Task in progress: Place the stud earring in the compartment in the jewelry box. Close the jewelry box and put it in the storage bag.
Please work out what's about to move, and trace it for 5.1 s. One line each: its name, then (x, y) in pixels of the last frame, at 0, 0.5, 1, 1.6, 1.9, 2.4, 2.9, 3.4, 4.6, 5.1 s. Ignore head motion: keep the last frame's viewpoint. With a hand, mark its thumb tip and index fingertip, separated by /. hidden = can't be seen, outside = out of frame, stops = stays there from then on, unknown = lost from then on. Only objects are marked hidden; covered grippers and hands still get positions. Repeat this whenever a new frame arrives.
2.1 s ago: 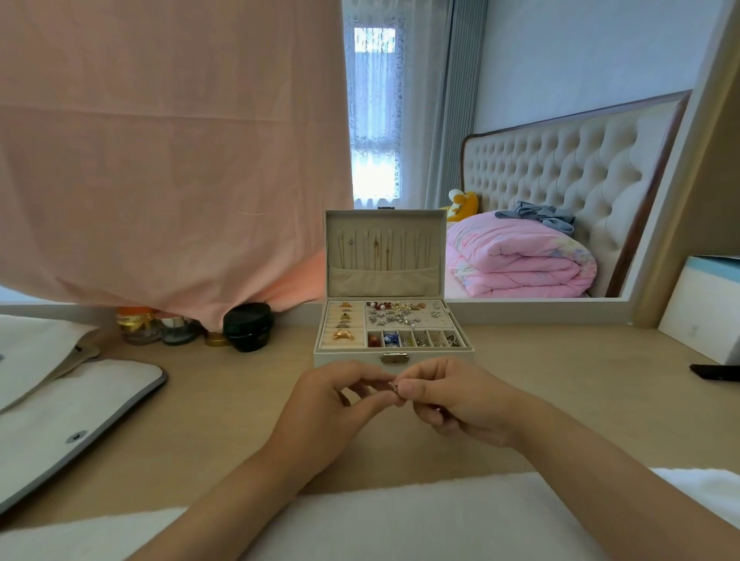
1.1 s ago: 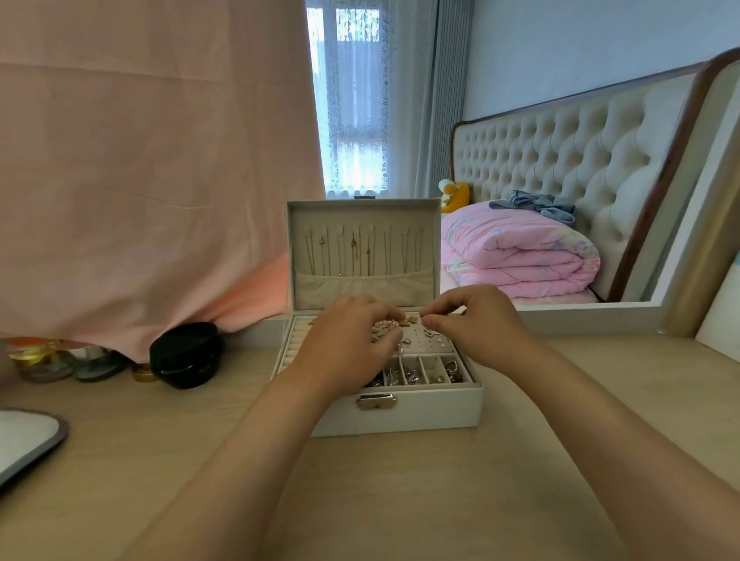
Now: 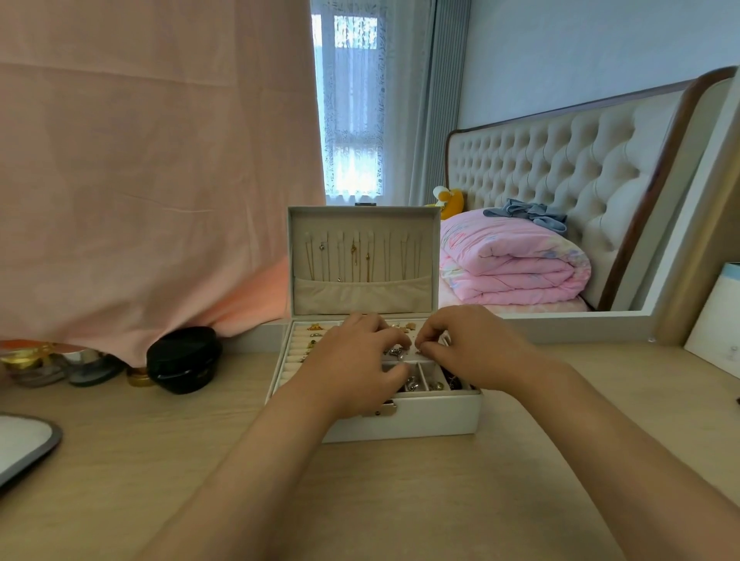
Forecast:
cream jewelry box: (382, 361) (382, 361) (370, 354) (375, 360) (374, 375) (375, 374) (374, 372) (350, 398) (288, 437) outside
left hand: (410, 357)/(413, 332) (372, 308)/(373, 280) (341, 232)/(301, 199) (298, 286)/(293, 251) (296, 383)/(298, 336) (351, 400)/(352, 331) (338, 399)/(317, 319) (304, 440)/(280, 363) (182, 348)/(202, 375) outside
right hand: (420, 342)/(415, 347) (431, 313)/(423, 303) (407, 257)/(443, 210) (448, 282)/(452, 260) (449, 377)/(458, 346) (400, 401)/(392, 331) (408, 407)/(415, 328) (402, 443)/(398, 361) (325, 486)/(365, 396) outside/(39, 409)

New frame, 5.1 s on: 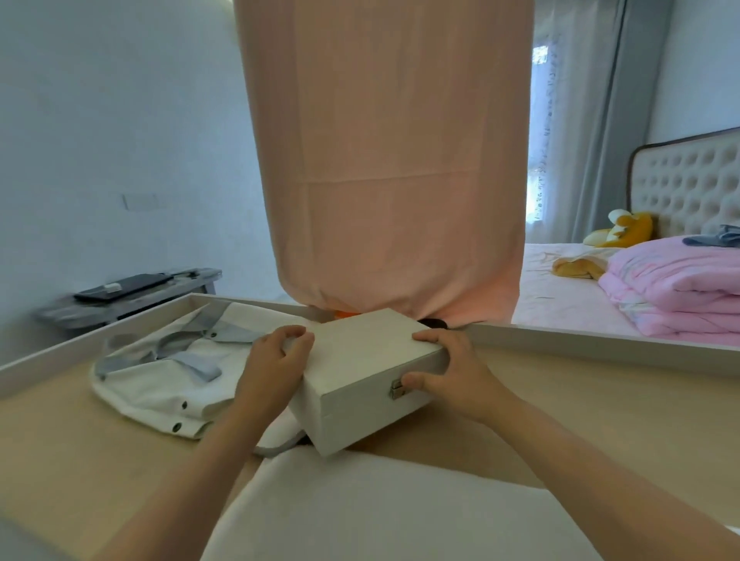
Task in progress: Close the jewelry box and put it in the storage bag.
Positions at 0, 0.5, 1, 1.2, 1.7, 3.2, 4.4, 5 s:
cream jewelry box: (361, 372) (314, 379) (320, 384) (314, 385) (316, 402) (313, 384) (274, 378) (271, 399)
cream storage bag with gray trim: (191, 370) (191, 370) (191, 370) (191, 370) (177, 360) (188, 360) (162, 370) (164, 369)
left hand: (309, 332)/(309, 328) (259, 360)/(251, 346) (279, 365)/(271, 351) (272, 354)/(267, 343) (240, 395)/(239, 375) (249, 338)/(247, 347) (205, 343)/(229, 328) (232, 303)/(240, 306)
right hand: (401, 381)/(413, 335) (350, 380)/(358, 334) (334, 349)/(355, 329) (329, 347)/(342, 327) (246, 344)/(242, 341) (361, 408)/(327, 357) (253, 426)/(226, 373) (247, 323)/(266, 318)

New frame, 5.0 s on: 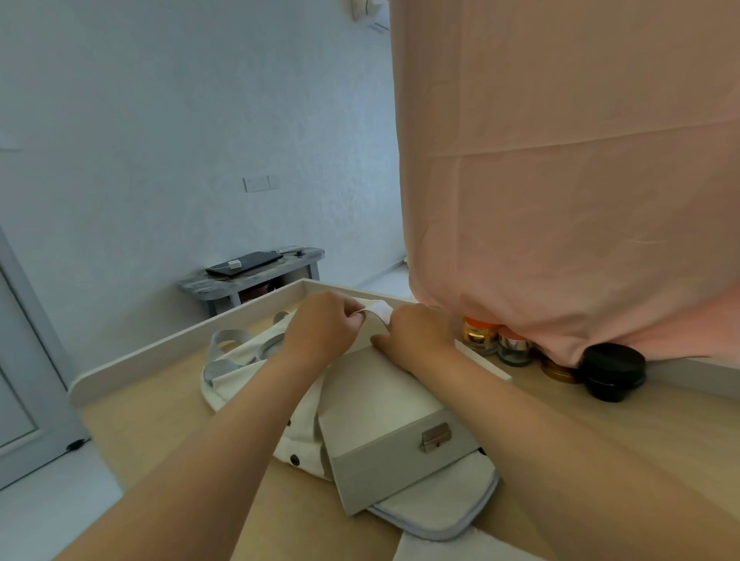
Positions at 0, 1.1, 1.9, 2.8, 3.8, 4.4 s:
cream jewelry box: (393, 416) (403, 414) (366, 414) (326, 379) hidden hidden
cream storage bag with gray trim: (289, 382) (310, 376) (288, 401) (303, 386) (312, 394) (322, 394)
left hand: (361, 309)/(369, 313) (368, 347)/(382, 332) (337, 341)/(367, 337) (311, 320)/(332, 314) (322, 366)/(334, 354) (342, 398)/(334, 340)
right hand: (374, 331)/(393, 325) (409, 419)/(388, 367) (401, 469)/(354, 405) (341, 405)/(303, 352) (394, 372)/(351, 349) (395, 375)/(377, 350)

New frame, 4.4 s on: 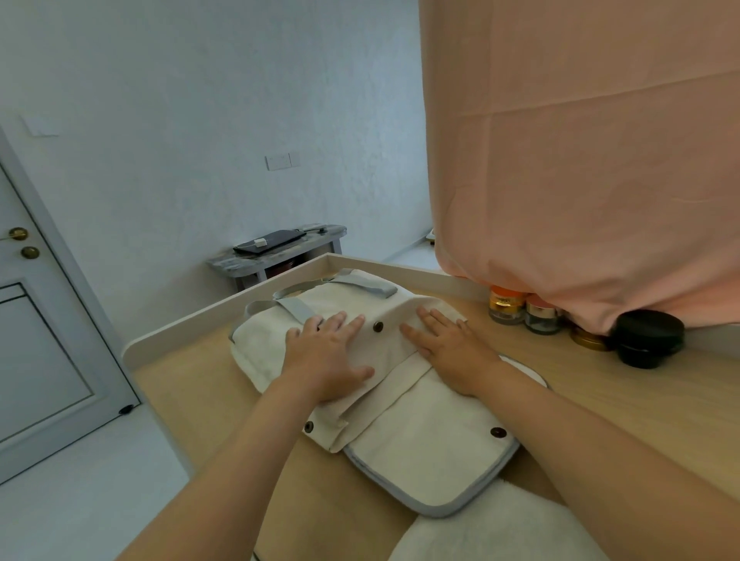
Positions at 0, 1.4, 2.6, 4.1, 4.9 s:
left hand: (371, 362)/(362, 308) (382, 326)/(379, 310) (371, 316)/(377, 309) (381, 320)/(385, 315) (375, 327)/(371, 296)
right hand: (422, 342)/(404, 319) (426, 337)/(439, 341) (383, 302)/(395, 309) (396, 315)/(396, 324) (380, 322)/(379, 296)

